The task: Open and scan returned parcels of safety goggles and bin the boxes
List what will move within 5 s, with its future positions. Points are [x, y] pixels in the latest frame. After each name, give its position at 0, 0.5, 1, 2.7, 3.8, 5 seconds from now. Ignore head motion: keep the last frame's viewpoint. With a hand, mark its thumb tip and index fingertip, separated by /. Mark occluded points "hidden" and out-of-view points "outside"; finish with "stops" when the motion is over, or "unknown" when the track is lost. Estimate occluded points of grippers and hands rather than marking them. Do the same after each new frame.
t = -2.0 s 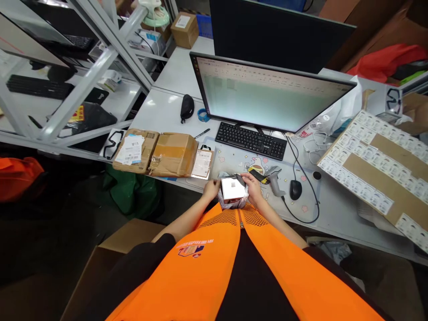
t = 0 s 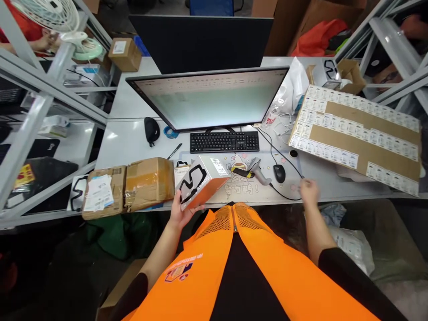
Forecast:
white and orange goggles box: [202, 182] [206, 193] [210, 190] [42, 199] [55, 197] [55, 197]
grey barcode scanner: [257, 171] [256, 164] [264, 166] [240, 168] [255, 161] [248, 167]
goggles box with shipping label: [182, 171] [182, 171] [182, 171] [182, 171] [201, 170] [204, 181]
left hand: [180, 189]/[192, 189] [186, 200]/[196, 196] [192, 195]/[199, 192] [69, 213]/[22, 229] [211, 181]/[195, 171] [198, 183]/[192, 176]
right hand: [281, 175]/[286, 172] [254, 169]/[258, 166] [264, 158]/[259, 171] [213, 172]/[221, 164] [256, 166]/[263, 159] [251, 173]/[256, 167]

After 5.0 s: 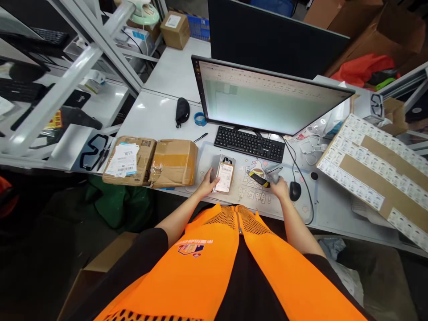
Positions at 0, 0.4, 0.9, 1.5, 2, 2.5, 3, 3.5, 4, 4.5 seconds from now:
grey barcode scanner: [274, 176] [258, 171] [274, 172] [275, 173] [276, 175] [276, 175] [276, 175] [275, 174] [266, 187] [269, 176]
yellow and black utility knife: [259, 179] [259, 179] [259, 179] [259, 179] [252, 168] [254, 174] [254, 179] [255, 183] stops
left hand: [219, 176]/[212, 167] [219, 178]/[212, 167] [219, 178]/[211, 167] [220, 178]/[212, 167] [221, 182]/[216, 164] [220, 189]/[227, 169] [223, 189]/[216, 171] [214, 170]/[231, 175] [215, 171]/[229, 173] [210, 179]/[221, 180]
right hand: [272, 182]/[277, 178] [260, 185]/[260, 184] [271, 180]/[280, 173] [267, 161]/[268, 155] [253, 168]/[253, 162] [252, 176]/[248, 172] [257, 180]/[257, 174] [271, 179]/[279, 174] [262, 195]/[263, 189] [266, 183]/[268, 181]

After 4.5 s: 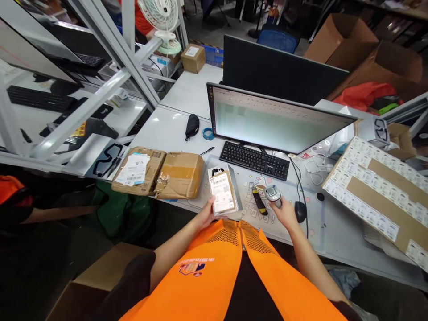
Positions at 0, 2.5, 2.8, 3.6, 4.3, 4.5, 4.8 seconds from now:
grey barcode scanner: [274, 195] [269, 202] [273, 199] [281, 195] [287, 194] [273, 204] [249, 213]
goggles box with shipping label: [223, 191] [72, 148] [72, 154] stops
cardboard parcel with white label: [138, 171] [138, 171] [142, 170] [119, 173] [234, 199] stops
left hand: [214, 194]/[225, 196] [79, 149]/[70, 155] [149, 182]/[131, 171] [117, 185]/[90, 164] [232, 221]/[234, 195] [227, 223]/[224, 193] [225, 223]/[220, 193]

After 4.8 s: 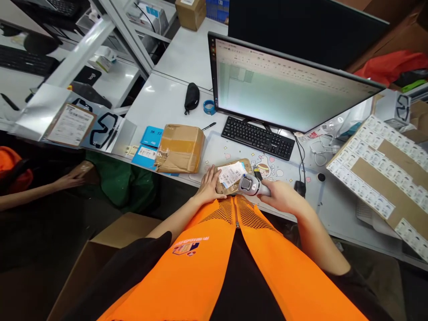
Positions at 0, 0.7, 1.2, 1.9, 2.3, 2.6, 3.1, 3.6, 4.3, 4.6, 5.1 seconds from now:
grey barcode scanner: [251, 185] [279, 171] [280, 177] stops
yellow and black utility knife: [257, 174] [257, 174] [257, 174] [261, 181] [263, 177] [262, 175] [263, 182] [262, 190] [261, 193] [258, 196] [250, 183]
cardboard parcel with white label: [233, 177] [233, 177] [232, 176] [231, 168] [234, 168] [234, 168] [233, 166] [232, 180] [231, 179] [231, 179] [226, 178]
left hand: [225, 198]/[220, 170] [223, 200]/[221, 170] [224, 194]/[224, 174] [218, 168]/[219, 164] [222, 162]/[220, 159] [221, 161]/[220, 163] [223, 154]/[218, 160] [228, 165]/[226, 163] [229, 165]/[225, 170] [229, 164]/[224, 171] [226, 188]/[225, 192]
right hand: [261, 196]/[260, 192] [275, 177]/[282, 172] [278, 164]/[283, 156] [257, 167]/[260, 163] [261, 171]/[257, 167] [258, 167]/[254, 168] [258, 170]/[254, 171] [255, 177]/[255, 174] [253, 184]/[250, 182] [250, 193]/[247, 190] [243, 169]/[241, 168]

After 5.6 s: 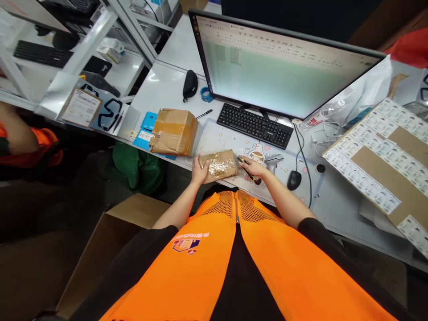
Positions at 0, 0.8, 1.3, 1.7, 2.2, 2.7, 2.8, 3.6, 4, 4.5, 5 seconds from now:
yellow and black utility knife: [249, 172] [251, 169] [212, 170] [240, 167] [253, 165] [257, 169] stops
cardboard parcel with white label: [218, 166] [219, 167] [219, 165] [218, 166] [219, 167] [219, 169] [217, 170] [222, 175] [222, 173] [243, 175] [336, 197]
white and orange goggles box: hidden hidden hidden hidden hidden [212, 179] [212, 179] [212, 179] [226, 180] [233, 175] [285, 165]
left hand: [206, 161]/[200, 154] [207, 163]/[200, 155] [211, 177]/[200, 165] [211, 177]/[197, 165] [214, 168]/[215, 158] [206, 155]/[208, 160] [203, 156]/[204, 160] [224, 186]/[224, 165] [225, 185]/[225, 163] [212, 172]/[208, 153] [223, 159]/[227, 143]
right hand: [239, 164]/[239, 157] [242, 171]/[241, 163] [207, 175]/[201, 164] [239, 169]/[235, 159] [250, 170]/[250, 158] [232, 176]/[230, 171] [234, 182]/[233, 180] [231, 181]/[229, 178] [237, 173]/[235, 169] [274, 172]/[272, 167] [410, 236]/[396, 226]

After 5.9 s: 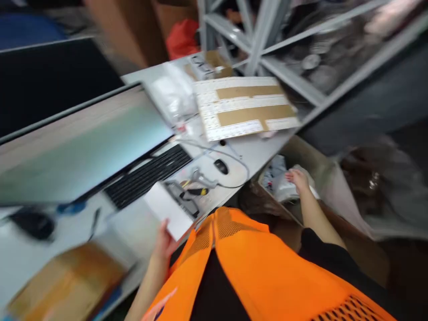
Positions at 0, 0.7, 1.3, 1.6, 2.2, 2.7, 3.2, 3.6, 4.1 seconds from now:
grey barcode scanner: [201, 178] [196, 177] [196, 201] [196, 212] [192, 178] [188, 186] [193, 177] [194, 173] [194, 177]
white and orange goggles box: [171, 209] [144, 252] [152, 241] [148, 242] outside outside outside outside outside
brown taped cardboard box: [70, 285] [70, 285] [70, 285] [70, 285] [70, 285] [70, 285] [70, 285] [65, 297] hidden
left hand: [168, 221]/[176, 207] [179, 246]/[149, 249] [154, 238]/[171, 227] [150, 239]/[168, 227] outside outside outside [52, 301]/outside unknown
right hand: [287, 170]/[287, 172] [196, 184]/[199, 172] [206, 203]/[209, 204] [206, 215]/[208, 213] [193, 187]/[198, 179] [189, 194]/[193, 183] [193, 185]/[199, 173] [169, 184]/[168, 173] [192, 179]/[195, 168]

